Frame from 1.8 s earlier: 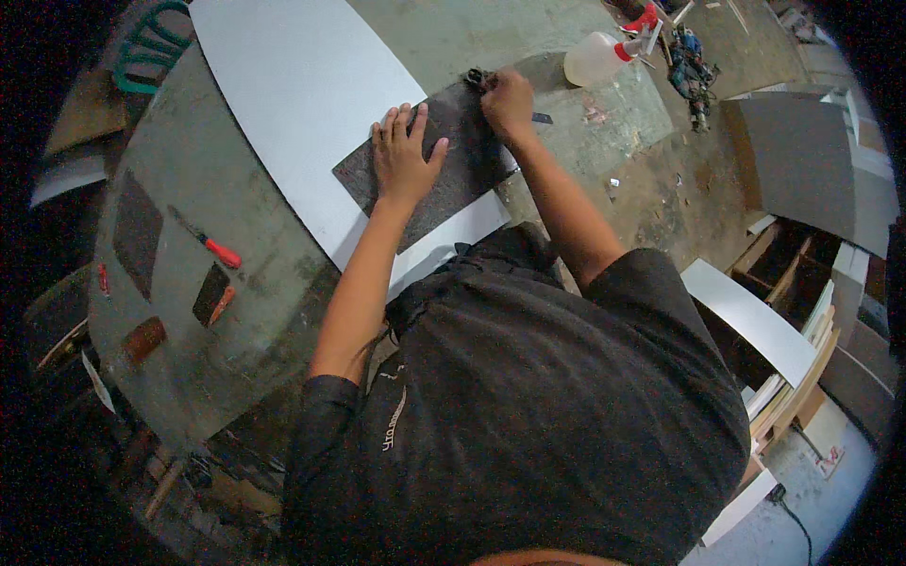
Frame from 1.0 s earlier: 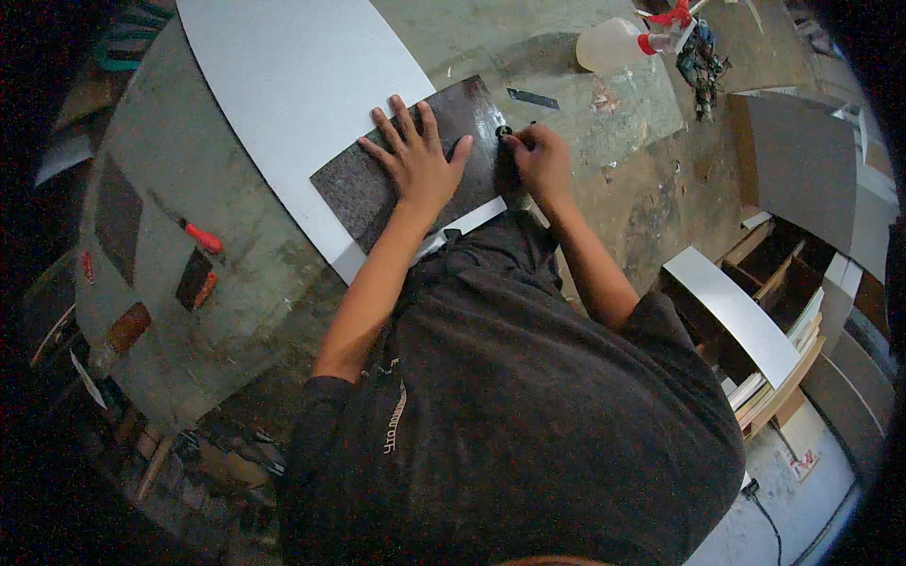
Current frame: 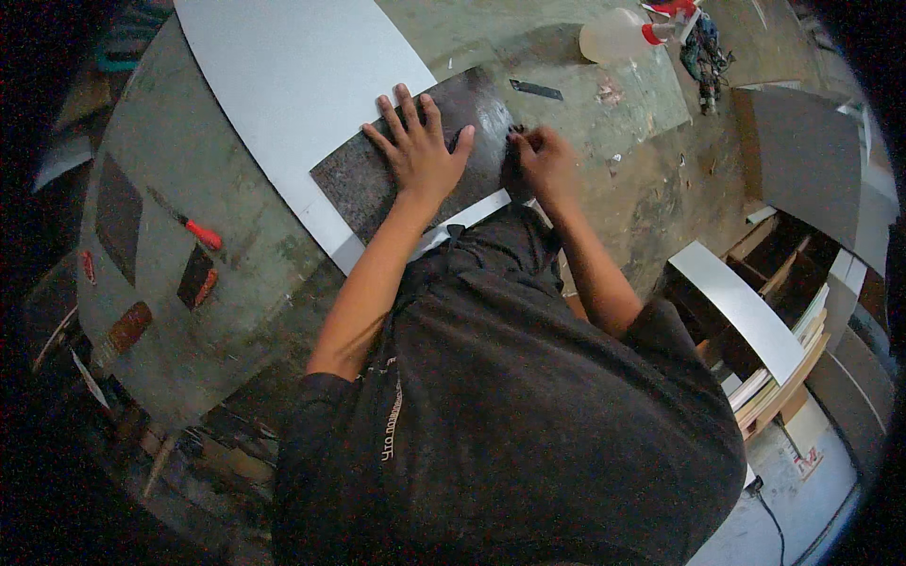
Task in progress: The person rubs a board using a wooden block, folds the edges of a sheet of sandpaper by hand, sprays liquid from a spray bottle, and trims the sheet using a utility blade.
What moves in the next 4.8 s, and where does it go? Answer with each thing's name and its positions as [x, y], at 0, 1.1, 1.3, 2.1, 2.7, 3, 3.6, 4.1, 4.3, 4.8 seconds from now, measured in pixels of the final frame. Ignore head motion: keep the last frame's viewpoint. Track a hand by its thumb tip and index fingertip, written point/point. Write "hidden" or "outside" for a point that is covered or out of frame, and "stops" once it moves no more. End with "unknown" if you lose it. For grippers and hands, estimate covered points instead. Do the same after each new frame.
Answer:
black-and-white striped rag: [518, 139] [482, 89] [476, 80] [509, 160] [511, 163] [491, 113] [466, 74] [498, 100] [493, 85] [480, 59]
right hand: [513, 134]/[525, 141] [472, 94]/[485, 96] [465, 79]/[478, 85] [515, 166]/[517, 148] [522, 163]/[522, 154] [499, 110]/[505, 111] [473, 73]/[486, 79] [497, 104]/[509, 114] [497, 98]/[511, 107] [478, 74]/[494, 87]

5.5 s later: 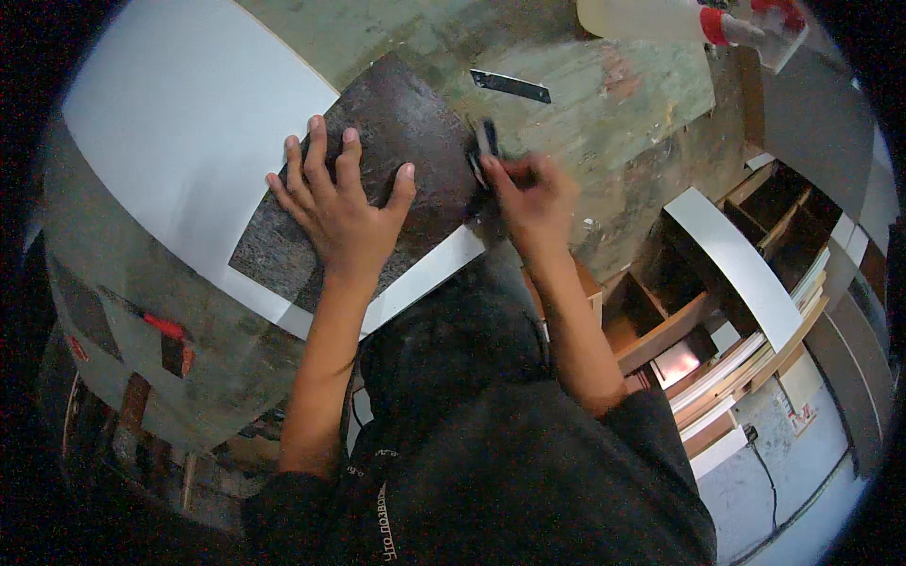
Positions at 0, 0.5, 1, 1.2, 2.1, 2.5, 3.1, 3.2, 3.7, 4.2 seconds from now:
black-and-white striped rag: [487, 158] [544, 158] stops
black utility blade: [510, 86] [502, 81] [492, 76] [491, 72] [433, 98] [407, 92] [384, 61] [387, 72] [382, 80] [381, 63]
left hand: [407, 166]/[357, 127] [451, 166]/[455, 105] [457, 152]/[442, 76] [460, 144]/[442, 74] [442, 149]/[365, 82] [435, 153]/[355, 92] [425, 151]/[352, 85] [424, 157]/[352, 91] [420, 147]/[342, 89] [425, 139]/[342, 84]
right hand: [490, 158]/[507, 167] [523, 104]/[528, 72] [507, 92]/[517, 82] [506, 92]/[518, 83] [457, 119]/[455, 105] [431, 110]/[429, 98] [398, 79]/[408, 67] [401, 90]/[412, 81] [408, 92]/[410, 85] [420, 85]/[403, 68]

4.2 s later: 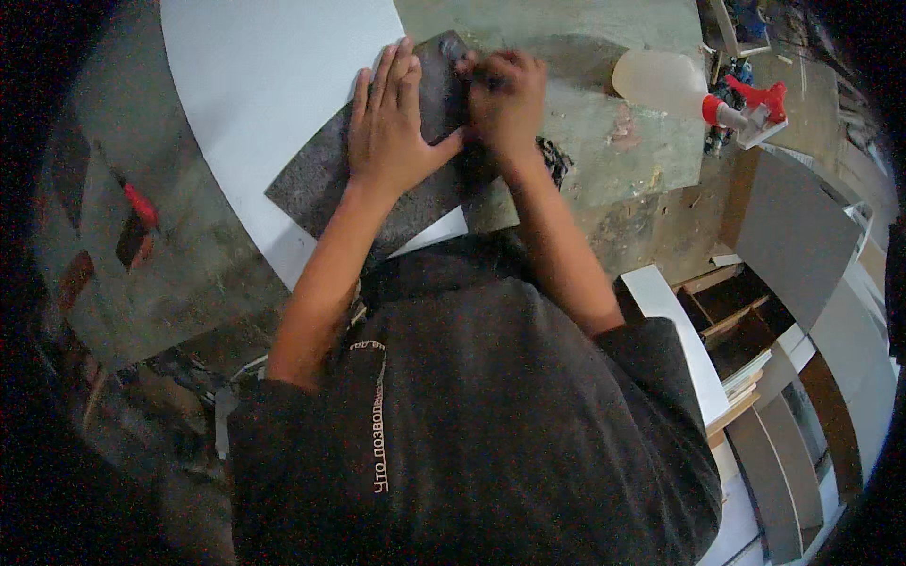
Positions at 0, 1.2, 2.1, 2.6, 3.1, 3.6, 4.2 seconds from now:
black utility blade: [454, 52] [450, 55] [448, 44] [457, 29] [544, 95] [577, 105] [582, 119]
left hand: [457, 127]/[420, 54] [445, 120]/[414, 48] [439, 112]/[417, 47] [454, 108]/[420, 45] [475, 112]/[476, 43] [476, 102]/[495, 57] [500, 116]/[499, 55]
right hand: [473, 84]/[467, 65] [453, 69]/[463, 67] [449, 53]/[459, 53] [460, 40]/[469, 39] [552, 100]/[554, 104] [582, 109]/[578, 113] [591, 126]/[584, 128]

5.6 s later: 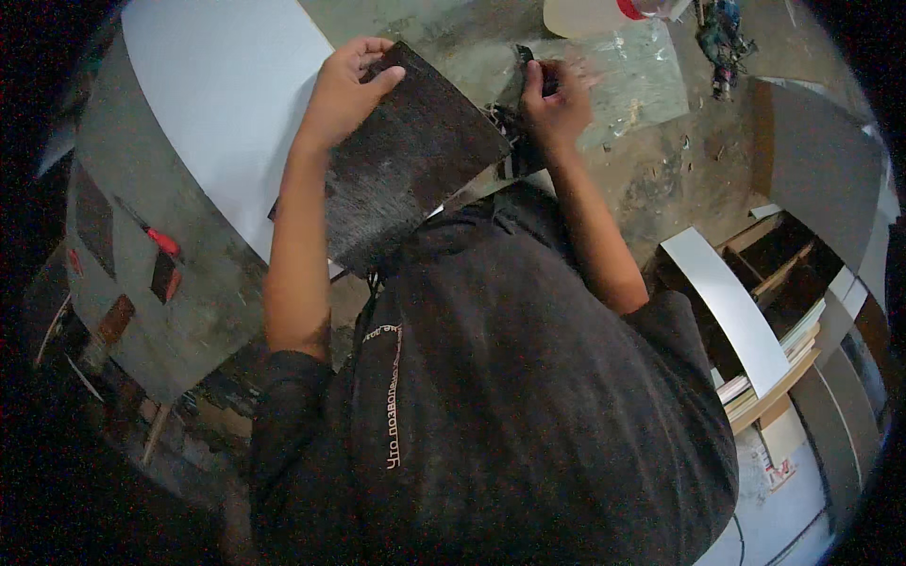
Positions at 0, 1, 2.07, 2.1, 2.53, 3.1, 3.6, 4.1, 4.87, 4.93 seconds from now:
large dark rectangular sheet: [389, 158] [396, 160] [405, 168] [403, 163] [353, 166] [359, 164] [354, 176] [370, 155] [358, 150] [359, 151]
black utility blade: [527, 59] [518, 60] [514, 59] [521, 62] [525, 61] [524, 55] [525, 50] [487, 61] [445, 130] [448, 143]
left hand: [403, 66]/[393, 49] [430, 91]/[418, 64] [473, 111]/[428, 68] [474, 110]/[427, 64] [443, 130]/[393, 58] [445, 137]/[426, 110] [461, 185]/[460, 135] [455, 149]/[455, 119] [382, 75]/[376, 35] [381, 75]/[375, 35]
right hand: [531, 63]/[541, 66] [527, 62]/[535, 66] [522, 61]/[530, 63] [525, 62]/[533, 64] [530, 66]/[538, 70] [529, 60]/[541, 63] [539, 61]/[548, 59] [491, 71]/[498, 65] [469, 143]/[449, 122] [477, 158]/[457, 138]

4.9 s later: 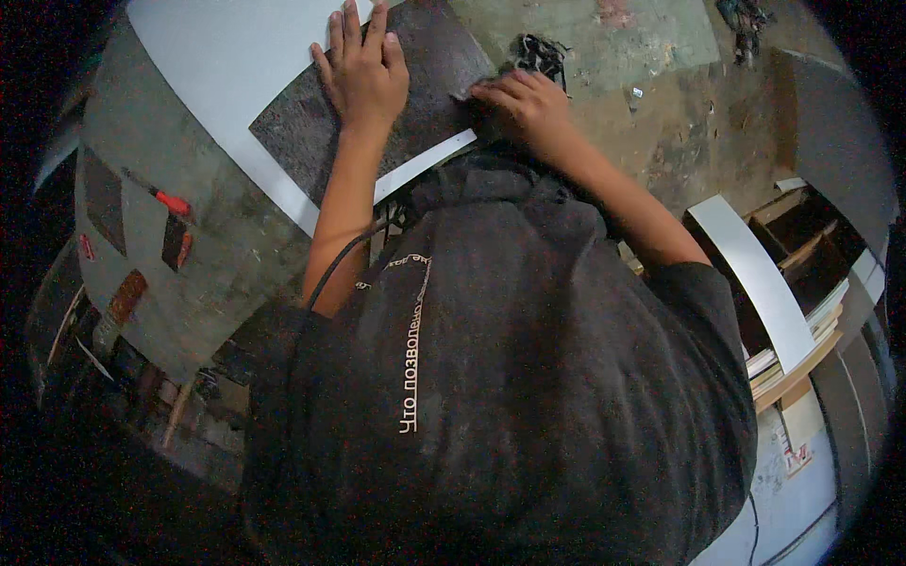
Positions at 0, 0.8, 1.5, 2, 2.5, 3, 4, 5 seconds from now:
large dark rectangular sheet: [379, 105] [381, 98] [382, 99] [350, 63] [339, 64] [340, 59] [337, 61] [344, 52]
black utility blade: [467, 95] [453, 50] [440, 13] [434, 26] [429, 39] [431, 26] [464, 2] outside
left hand: [397, 33]/outside [387, 37]/[376, 9] [392, 31]/[375, 2] outside outside outside outside outside
right hand: [497, 109]/[476, 90] outside [476, 17]/[464, 11] [454, 8]/[460, 7] [467, 39]/[450, 34] [464, 33]/[454, 30] [497, 11]/[491, 7] outside

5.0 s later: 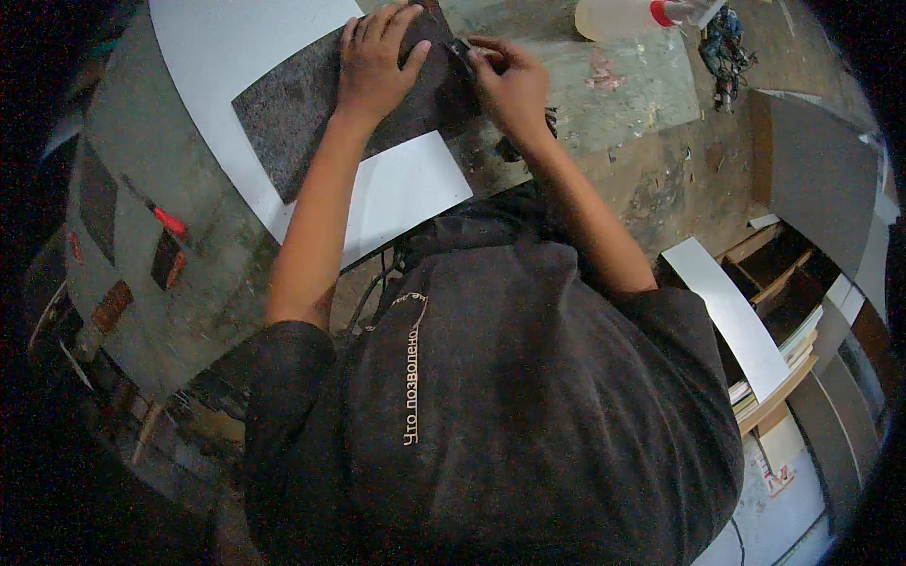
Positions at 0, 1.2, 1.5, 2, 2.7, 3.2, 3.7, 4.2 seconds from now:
large dark rectangular sheet: [354, 96] [354, 99] [350, 91] [354, 104] [387, 170] [406, 196] [416, 159] [413, 144]
black utility blade: [463, 52] [507, 26] [518, 20] [546, 35] [546, 35] [546, 35] [546, 35] hidden
left hand: [434, 40]/[422, 8] [420, 45]/[404, 7] [442, 5]/outside outside [364, 48]/[336, 30] [362, 53]/[354, 26] [406, 5]/[373, 24] outside/[321, 13]
right hand: [472, 53]/[473, 40] outside [525, 32]/[546, 23] [445, 87]/[468, 75] [477, 116]/[486, 108] [512, 166]/[511, 134] [518, 142]/[530, 127] [540, 166]/[534, 137]

